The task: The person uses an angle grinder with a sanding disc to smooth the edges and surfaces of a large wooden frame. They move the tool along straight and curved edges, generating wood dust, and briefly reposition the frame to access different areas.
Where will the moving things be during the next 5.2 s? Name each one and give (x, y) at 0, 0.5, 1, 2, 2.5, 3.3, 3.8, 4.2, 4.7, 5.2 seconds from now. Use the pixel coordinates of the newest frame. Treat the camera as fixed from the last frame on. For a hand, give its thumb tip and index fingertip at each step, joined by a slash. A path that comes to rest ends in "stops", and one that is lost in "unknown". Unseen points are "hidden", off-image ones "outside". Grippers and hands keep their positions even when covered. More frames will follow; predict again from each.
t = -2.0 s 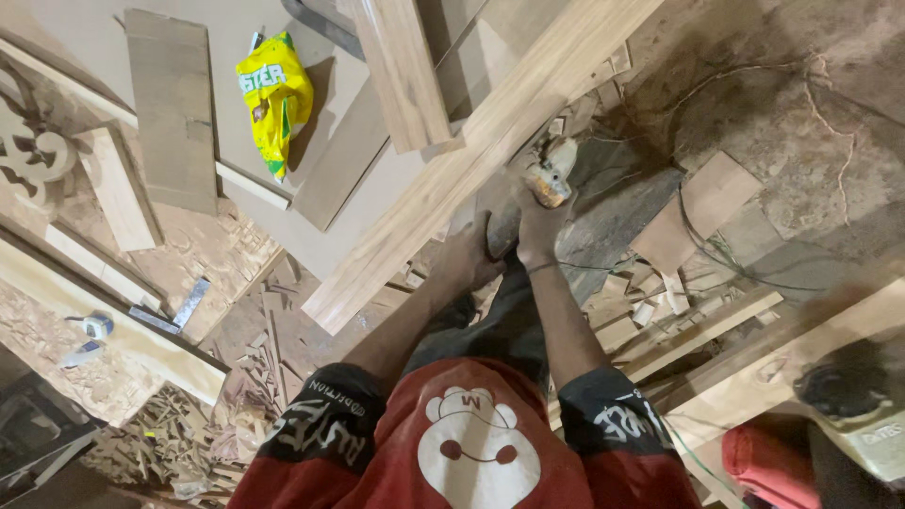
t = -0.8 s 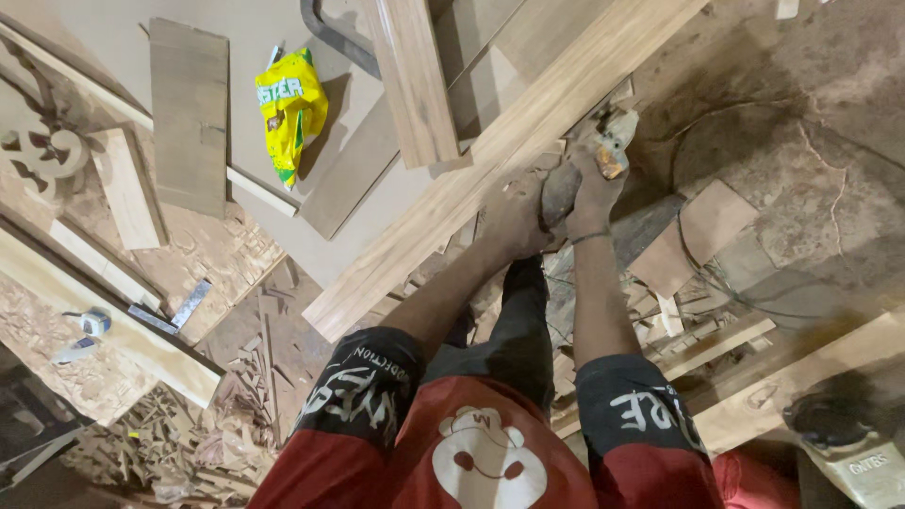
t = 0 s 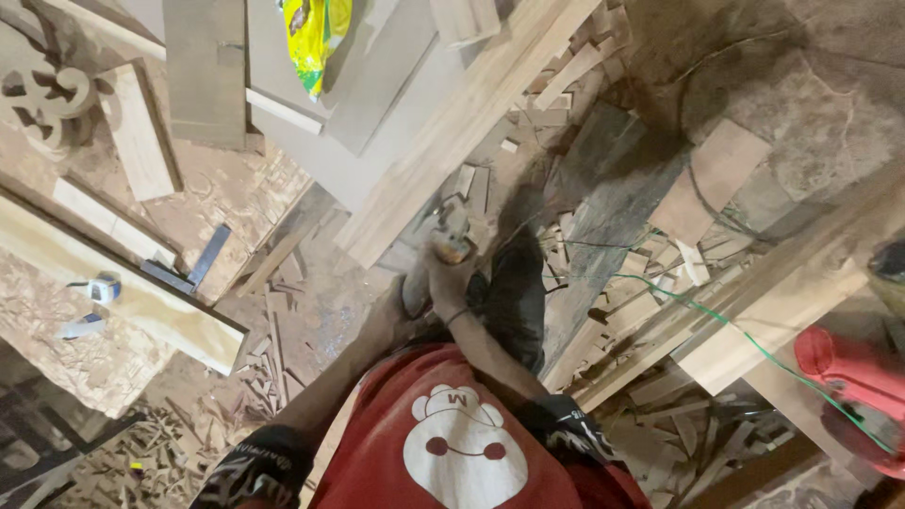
angle grinder with sanding disc: (436, 256) (542, 162) (498, 188) (497, 210) (505, 180) (408, 305) (531, 188) (478, 216) (402, 309) (411, 319)
left hand: (441, 314)/(413, 275) (519, 226)/(506, 165) (476, 254)/(462, 210) (480, 265)/(462, 230) (480, 251)/(461, 195) (406, 370)/(378, 326) (507, 252)/(488, 213) (452, 277)/(441, 222) (393, 366)/(371, 329) (393, 383)/(383, 342)
right hand: (428, 248)/(454, 234) (534, 148)/(546, 137) (493, 184)/(520, 171) (490, 197)/(504, 187) (504, 172)/(527, 164) (402, 299)/(426, 287) (528, 175)/(538, 168) (473, 209)/(493, 198) (397, 301)/(412, 287) (411, 310)/(415, 304)

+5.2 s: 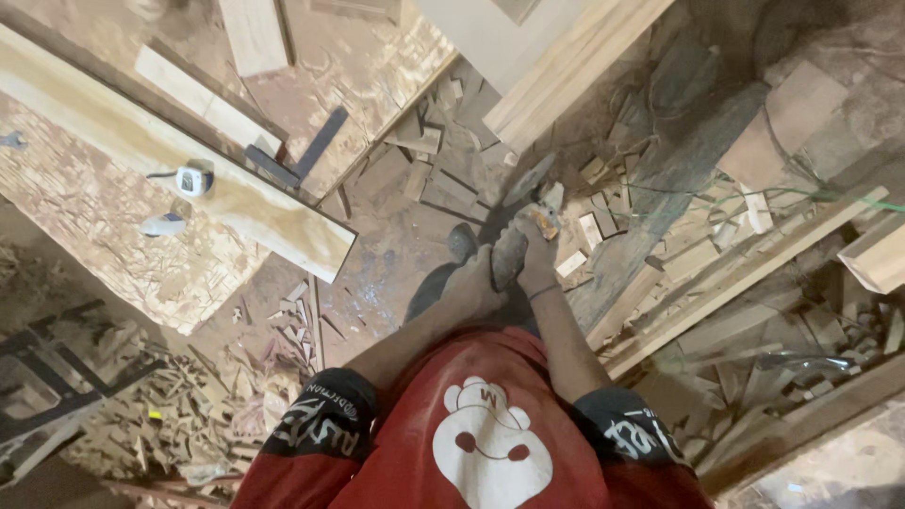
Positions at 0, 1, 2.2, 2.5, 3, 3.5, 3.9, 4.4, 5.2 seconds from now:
angle grinder with sanding disc: (522, 230) (507, 230) (520, 216) (516, 219) (509, 224) (520, 213) (503, 227) (512, 216) (504, 234)
left hand: (506, 295)/(492, 254) (482, 295)/(471, 247) (501, 278)/(483, 228) (505, 283)/(481, 234) (503, 288)/(482, 248) (504, 279)/(486, 235) (497, 286)/(476, 243) (498, 280)/(476, 242) (491, 294)/(471, 253)
right hand: (519, 223)/(522, 218) (504, 220)/(507, 215) (515, 205)/(519, 200) (510, 210)/(524, 198) (500, 217)/(509, 211) (513, 203)/(517, 199) (499, 218)/(507, 210) (500, 211)/(507, 205) (500, 226)/(507, 218)

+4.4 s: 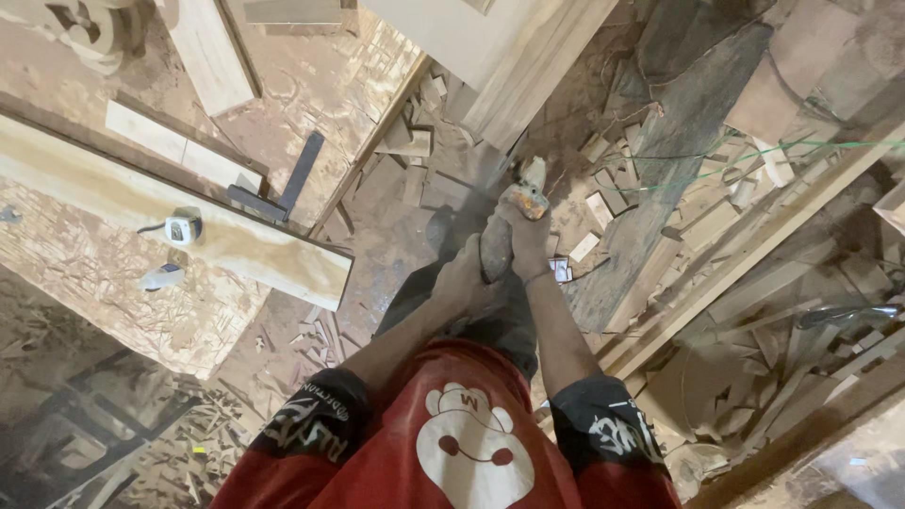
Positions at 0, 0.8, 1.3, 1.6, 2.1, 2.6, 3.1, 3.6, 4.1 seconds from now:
angle grinder with sanding disc: (511, 213) (505, 232) (504, 234) (504, 233) (512, 222) (516, 212) (499, 233) stops
left hand: (505, 282)/(477, 245) (500, 298)/(474, 257) (491, 306)/(468, 251) (491, 307)/(469, 259) (501, 295)/(476, 245) (502, 282)/(483, 228) (495, 306)/(467, 258) (497, 290)/(465, 246) (492, 297)/(466, 254)
right hand: (498, 209)/(505, 202) (500, 224)/(507, 215) (500, 228)/(505, 218) (500, 229)/(504, 219) (508, 216)/(512, 206) (510, 204)/(513, 195) (491, 227)/(500, 217) stops

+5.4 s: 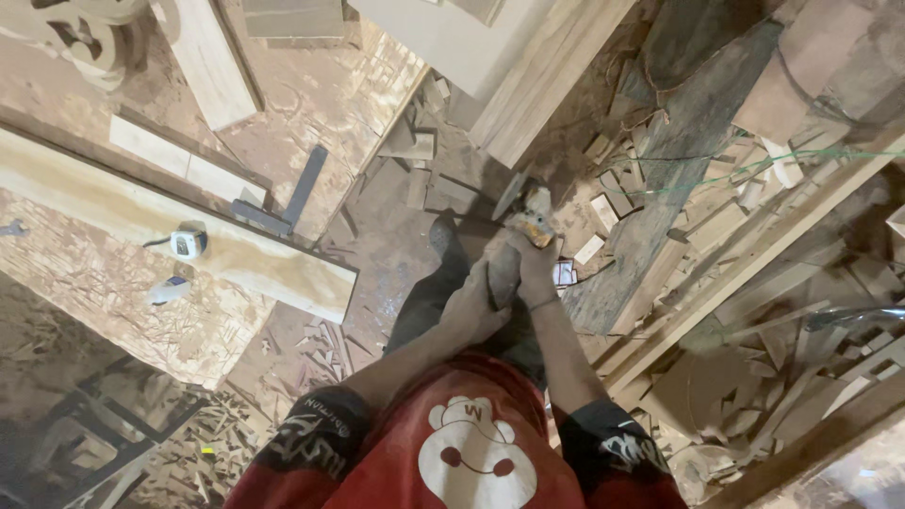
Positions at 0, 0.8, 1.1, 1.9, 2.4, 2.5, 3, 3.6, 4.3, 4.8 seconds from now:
angle grinder with sanding disc: (515, 240) (552, 184) (509, 241) (512, 252) (512, 246) (512, 245) (524, 228) (528, 221) (512, 247) (514, 232)
left hand: (510, 308)/(482, 259) (539, 255)/(515, 203) (505, 307)/(473, 257) (502, 330)/(477, 267) (500, 325)/(476, 265) (501, 323)/(479, 266) (511, 303)/(488, 246) (510, 300)/(491, 242) (501, 325)/(473, 262) (502, 306)/(477, 247)
right hand: (511, 231)/(521, 219) (547, 173)/(556, 163) (500, 236)/(524, 219) (510, 246)/(512, 236) (511, 240)/(511, 231) (511, 239)/(512, 230) (521, 220)/(522, 212) (525, 216)/(527, 205) (508, 243)/(514, 233) (509, 223)/(514, 214)

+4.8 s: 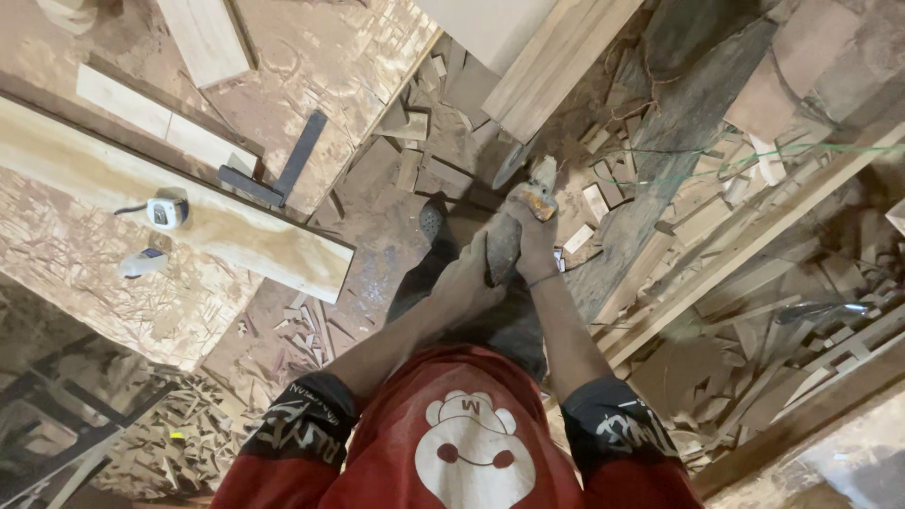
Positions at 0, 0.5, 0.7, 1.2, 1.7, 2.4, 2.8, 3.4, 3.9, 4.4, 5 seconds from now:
angle grinder with sanding disc: (518, 213) (576, 147) (539, 194) (519, 230) (513, 223) (576, 144) (617, 93) (496, 239) (562, 279) (640, 257) (732, 239)
left hand: (503, 288)/(479, 228) (554, 229)/(529, 165) (521, 269)/(501, 203) (502, 305)/(486, 248) (495, 301)/(475, 241) (558, 223)/(531, 161) (585, 183)/(562, 118) (488, 311)/(465, 256) (499, 344)/(525, 294) (500, 224)/(493, 184) (529, 110)/(528, 50)
right hand: (511, 204)/(517, 195) (569, 136)/(570, 131) (533, 182)/(537, 175) (515, 223)/(520, 215) (509, 212)/(517, 205) (570, 134)/(571, 128) (611, 83)/(614, 75) (490, 225)/(496, 217) (580, 251)/(579, 241) (672, 236)/(671, 224) (759, 222)/(758, 209)

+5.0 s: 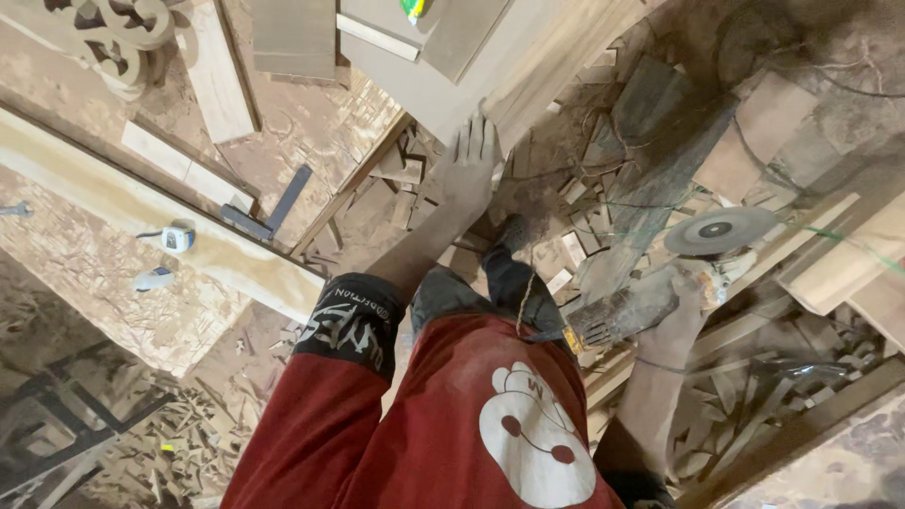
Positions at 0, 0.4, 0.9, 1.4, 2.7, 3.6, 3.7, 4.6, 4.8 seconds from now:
angle grinder with sanding disc: (656, 294) (678, 270) (742, 260) (878, 322) (713, 427) (586, 406) (581, 396) (541, 256) (523, 238)
left hand: (489, 172)/(485, 125) (477, 184)/(450, 126) (467, 130)/(469, 146) (486, 102)/(472, 128) (469, 163)/(499, 143) (367, 73)/(378, 47) (394, 73)/(400, 60) (483, 216)/(489, 193) (465, 238)/(499, 200)
right hand: (677, 280)/(678, 269) (705, 252)/(710, 238) (781, 245)/(796, 230) outside (749, 442)/(769, 412) (618, 429)/(632, 418) (611, 421)/(625, 410) (563, 268)/(571, 271) (543, 241)/(552, 240)

